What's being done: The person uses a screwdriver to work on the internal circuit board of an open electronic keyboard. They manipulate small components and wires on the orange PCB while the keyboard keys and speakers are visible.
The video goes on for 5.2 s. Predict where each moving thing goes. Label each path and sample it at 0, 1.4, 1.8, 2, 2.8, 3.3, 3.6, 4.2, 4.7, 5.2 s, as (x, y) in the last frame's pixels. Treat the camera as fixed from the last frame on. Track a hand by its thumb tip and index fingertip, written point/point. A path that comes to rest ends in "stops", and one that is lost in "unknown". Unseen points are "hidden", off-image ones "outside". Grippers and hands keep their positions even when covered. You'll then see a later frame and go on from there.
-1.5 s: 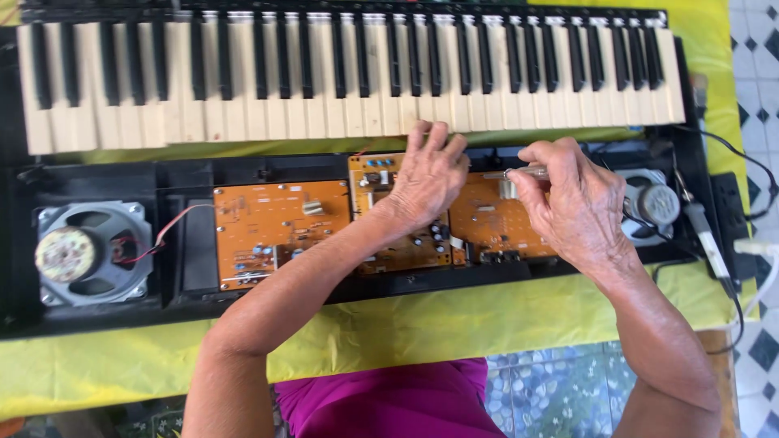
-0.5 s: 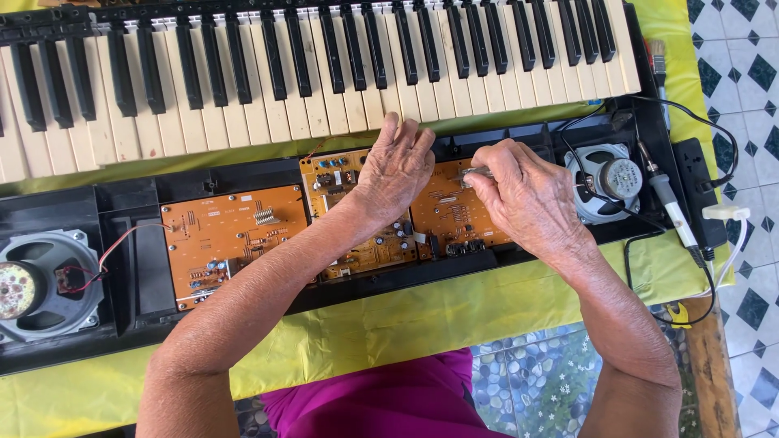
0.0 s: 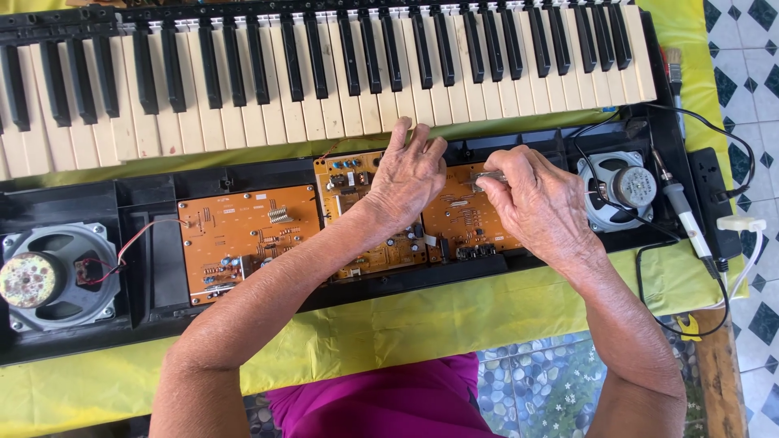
clear-handled tester screwdriver: (491, 175) (493, 174) (494, 175) (500, 179) (465, 166) (470, 162) (458, 164) (482, 149) (450, 168) (360, 151)
left hand: (420, 175)/(429, 170) (434, 148)/(431, 159) (422, 144)/(425, 149) (363, 214)/(364, 209) (324, 429)/(332, 393) (342, 409)/(350, 377) (351, 399)/(352, 367) (350, 394)/(351, 362) (352, 391)/(355, 358) (335, 382)/(339, 355)
right hand: (482, 178)/(491, 164) (479, 174)/(486, 161) (484, 178)/(492, 159) (497, 179)/(514, 165) (467, 166)/(481, 157) (477, 161)/(491, 155) (459, 164)/(470, 155) (485, 147)/(498, 143) (439, 173)/(470, 151) (359, 156)/(369, 140)

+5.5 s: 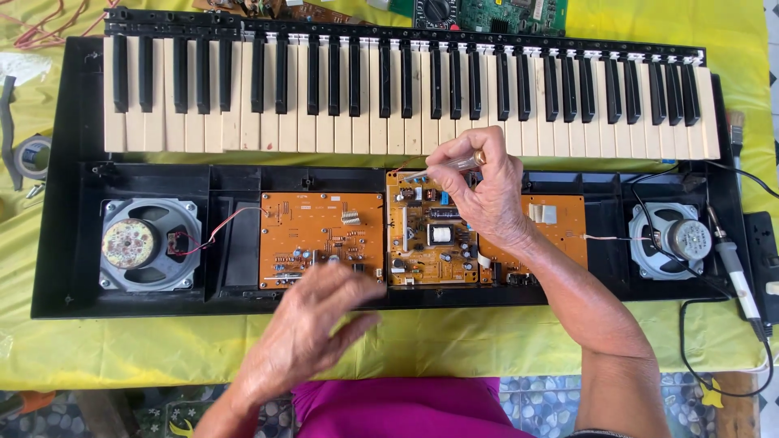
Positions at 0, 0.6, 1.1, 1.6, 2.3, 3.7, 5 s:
clear-handled tester screwdriver: (450, 167) (477, 182) (462, 178) (481, 172) (489, 169) (480, 175) (458, 197)
left hand: (381, 314)/(380, 290) (442, 182)/(445, 172) (445, 188)/(444, 178) (423, 181)/(426, 178) (402, 194)/(399, 189) (402, 199)/(405, 186) (408, 214)/(414, 185)
right hand: (431, 165)/(455, 152) (453, 177)/(486, 167) (456, 182)/(466, 167) (463, 173)/(480, 160) (499, 165)/(502, 162) (462, 170)/(465, 167) (437, 195)/(444, 186)

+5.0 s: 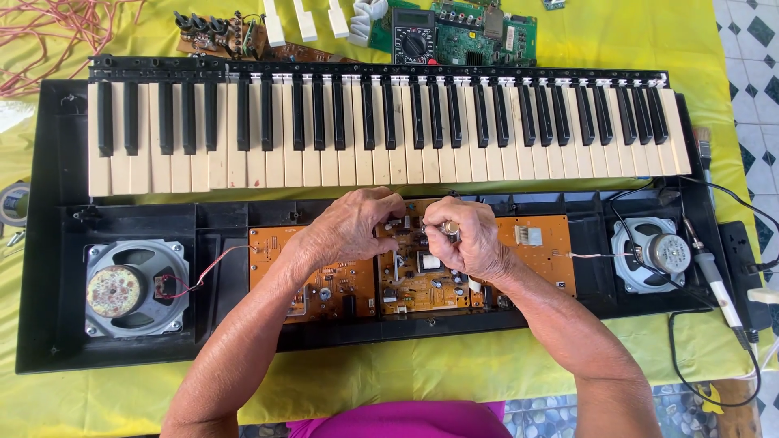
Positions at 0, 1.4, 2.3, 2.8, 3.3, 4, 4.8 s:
clear-handled tester screwdriver: (443, 227) (439, 230) (425, 236) (426, 227) (416, 242) (438, 247) (431, 248)
right hand: (423, 227)/(429, 218) (431, 226)/(439, 223) (410, 240)/(416, 231) (417, 228)/(421, 222) (402, 243)/(405, 228) (425, 243)/(425, 240) (421, 242)/(421, 244)

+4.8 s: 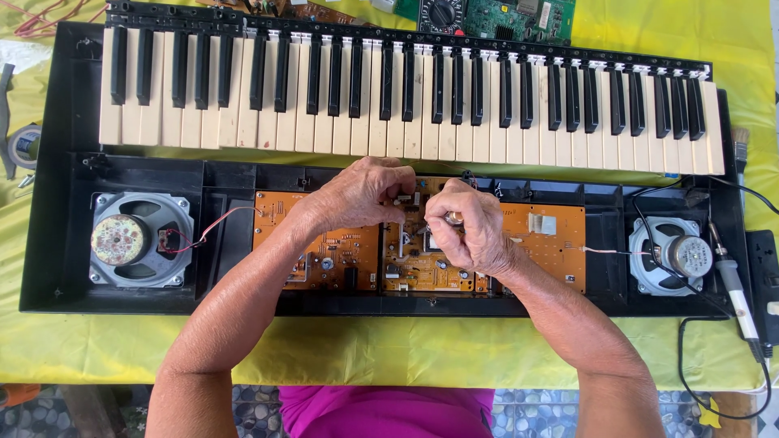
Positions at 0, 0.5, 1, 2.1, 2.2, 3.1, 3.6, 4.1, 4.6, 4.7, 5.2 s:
clear-handled tester screwdriver: (441, 221) (441, 230) (434, 243) (438, 238) (436, 238) (426, 246) (448, 284) (470, 264) (442, 294) (441, 290) (432, 283)
right hand: (431, 215)/(430, 216) (423, 230)/(423, 231) (416, 239)/(414, 240) (422, 234)/(422, 235) (421, 234)/(421, 236) (409, 246)/(409, 246) (436, 291)/(442, 290) (501, 273)/(495, 292) (436, 308)/(439, 306) (431, 308)/(432, 305) (422, 303)/(422, 301)

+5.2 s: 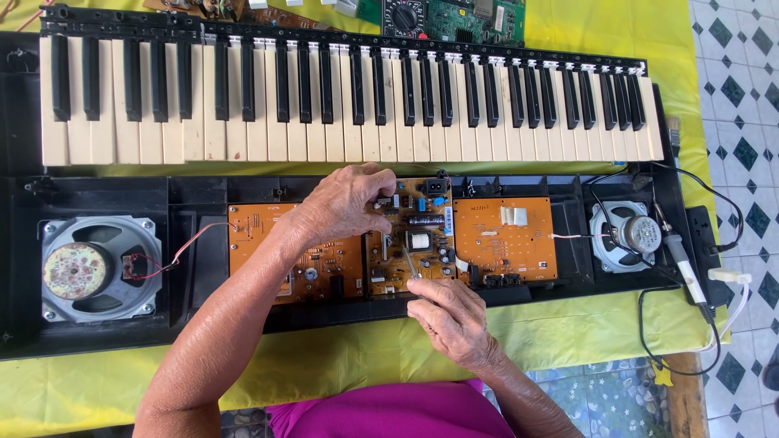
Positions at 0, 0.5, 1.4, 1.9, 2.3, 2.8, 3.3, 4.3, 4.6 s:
right hand: (412, 307)/(412, 305) (408, 304)/(412, 303) (415, 313)/(417, 300) (422, 311)/(424, 300) (420, 313)/(423, 301) (423, 312)/(425, 303) (431, 313)/(436, 304) (429, 312)/(434, 303) (426, 310)/(430, 300)

